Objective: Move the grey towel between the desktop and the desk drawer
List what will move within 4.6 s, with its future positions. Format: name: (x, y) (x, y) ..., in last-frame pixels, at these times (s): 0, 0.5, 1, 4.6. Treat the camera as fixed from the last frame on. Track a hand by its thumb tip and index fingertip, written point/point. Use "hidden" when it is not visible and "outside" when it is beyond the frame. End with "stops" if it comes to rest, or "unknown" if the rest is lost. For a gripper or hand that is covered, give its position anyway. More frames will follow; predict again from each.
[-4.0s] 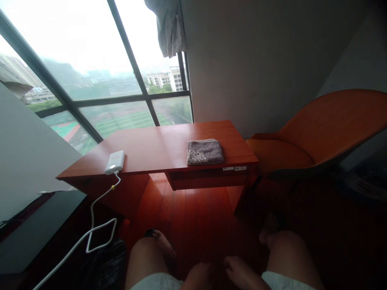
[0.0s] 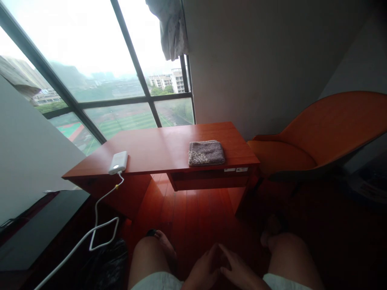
left hand: (220, 276)/(223, 243) (223, 273)/(224, 263) unknown

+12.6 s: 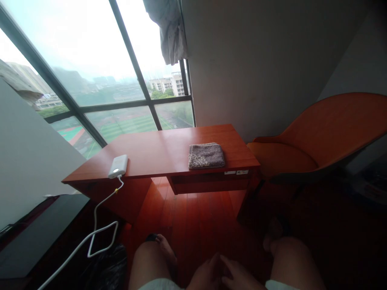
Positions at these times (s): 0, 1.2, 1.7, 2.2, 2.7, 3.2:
red-brown wooden desk drawer: (209, 184) (209, 184) (209, 184) (210, 184) (212, 185) (214, 191)
left hand: (225, 283)/(227, 275) (216, 215)/(217, 199) (218, 168)/(214, 152) (218, 167)/(214, 152) unknown
right hand: (227, 284)/(218, 258) (227, 281)/(222, 258) (224, 265)/(220, 249) unknown

